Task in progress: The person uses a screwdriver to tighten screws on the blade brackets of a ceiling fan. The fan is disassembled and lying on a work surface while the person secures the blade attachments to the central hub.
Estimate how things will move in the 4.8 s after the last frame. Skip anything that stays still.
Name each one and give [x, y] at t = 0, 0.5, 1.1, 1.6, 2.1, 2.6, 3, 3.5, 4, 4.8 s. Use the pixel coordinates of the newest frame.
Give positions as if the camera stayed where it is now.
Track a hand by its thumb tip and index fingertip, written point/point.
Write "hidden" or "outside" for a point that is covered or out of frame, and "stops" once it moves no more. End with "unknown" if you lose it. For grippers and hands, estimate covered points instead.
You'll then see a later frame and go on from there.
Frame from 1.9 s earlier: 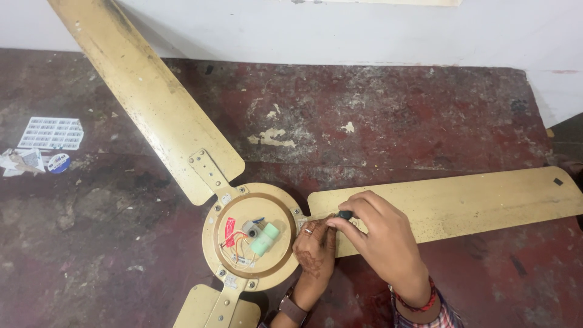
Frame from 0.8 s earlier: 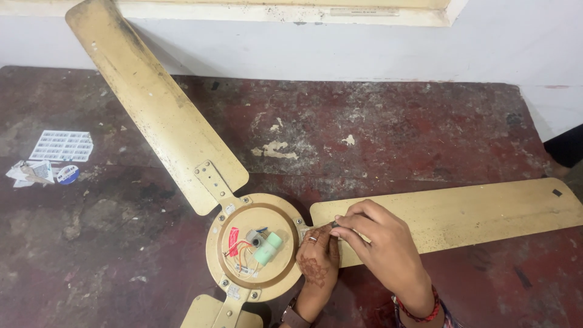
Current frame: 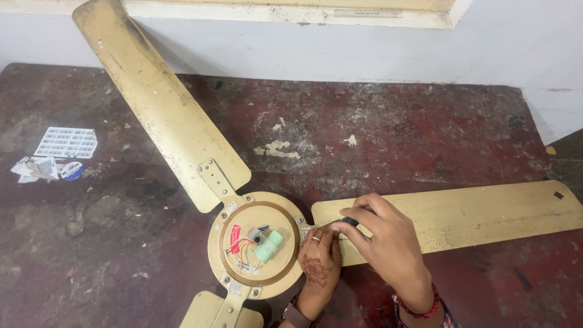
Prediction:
right hand: [335, 228]/[343, 210] [337, 226]/[341, 195] [339, 222]/[351, 204] [339, 227]/[340, 209] [339, 228]/[344, 212] [342, 226]/[344, 212] [342, 226]/[349, 213] [348, 228]/[349, 215] [342, 229]/[349, 213] [339, 228]/[350, 215]

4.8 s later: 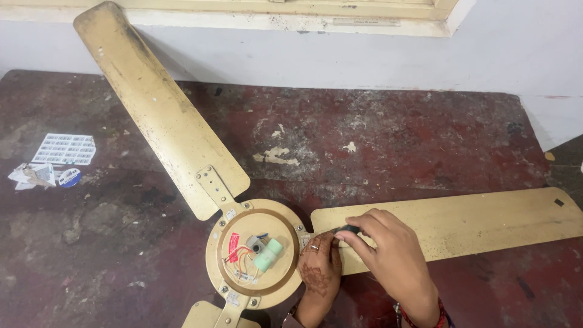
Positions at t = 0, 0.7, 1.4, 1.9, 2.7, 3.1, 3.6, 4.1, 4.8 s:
right hand: [338, 235]/[350, 221] [337, 232]/[347, 214] [340, 232]/[341, 217] [346, 234]/[345, 221] [346, 230]/[348, 222] [351, 228]/[349, 218] [347, 226]/[349, 211] [342, 228]/[348, 214] [341, 232]/[347, 222]

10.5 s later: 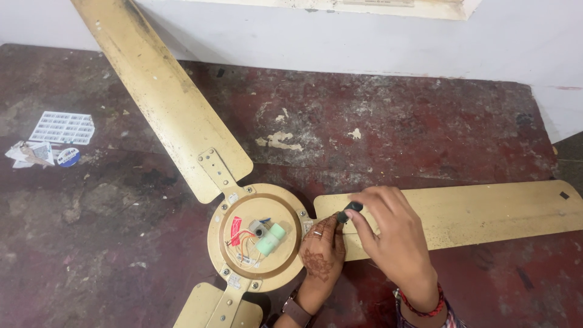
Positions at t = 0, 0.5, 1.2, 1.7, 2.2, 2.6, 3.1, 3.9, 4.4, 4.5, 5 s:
dark green-handled screwdriver: [347, 212] [349, 208] [348, 213] [348, 214] [348, 213] [349, 210] [350, 212] [360, 202] [359, 204] [359, 204] [365, 207]
left hand: [338, 225]/[336, 215] [340, 226]/[339, 216] [340, 225]/[338, 217] [338, 226]/[337, 216] [338, 228]/[337, 218] [323, 236]/[318, 224] [327, 238]/[323, 222] [338, 229]/[335, 225] [334, 228]/[328, 226] [329, 233]/[326, 229] [353, 263]/[353, 262]
right hand: [348, 213]/[353, 199] [347, 210]/[353, 193] [347, 216]/[353, 203] [347, 215]/[356, 204] [354, 213]/[353, 202] [353, 207]/[353, 194] [347, 217]/[354, 200] [368, 202]/[368, 191] [367, 203]/[369, 191] [367, 204]/[368, 191] [366, 208]/[375, 185]

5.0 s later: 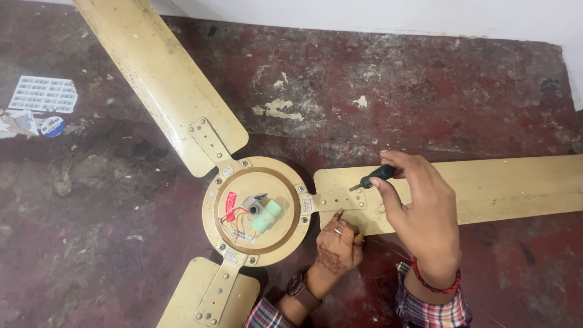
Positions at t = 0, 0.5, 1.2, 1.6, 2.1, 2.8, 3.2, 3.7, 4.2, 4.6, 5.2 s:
left hand: [357, 231]/[357, 231] [363, 234]/[359, 235] [345, 219]/[350, 205] [324, 192]/[323, 166] [327, 178]/[324, 150] [350, 220]/[346, 196] [351, 221]/[348, 198] stops
right hand: [374, 179]/[386, 154] [374, 183]/[383, 167] unknown

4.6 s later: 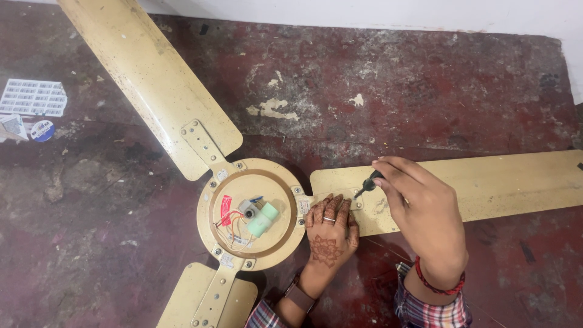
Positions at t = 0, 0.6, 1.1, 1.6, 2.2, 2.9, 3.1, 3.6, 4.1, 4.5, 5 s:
right hand: [378, 178]/[378, 161] [379, 179]/[379, 163] [378, 180]/[377, 165] [379, 181]/[377, 165] [376, 184]/[378, 171] [381, 184]/[379, 172] [387, 181]/[380, 170] [384, 182]/[390, 166] [380, 187]/[390, 168] [381, 185]/[388, 168] [381, 185]/[386, 172]

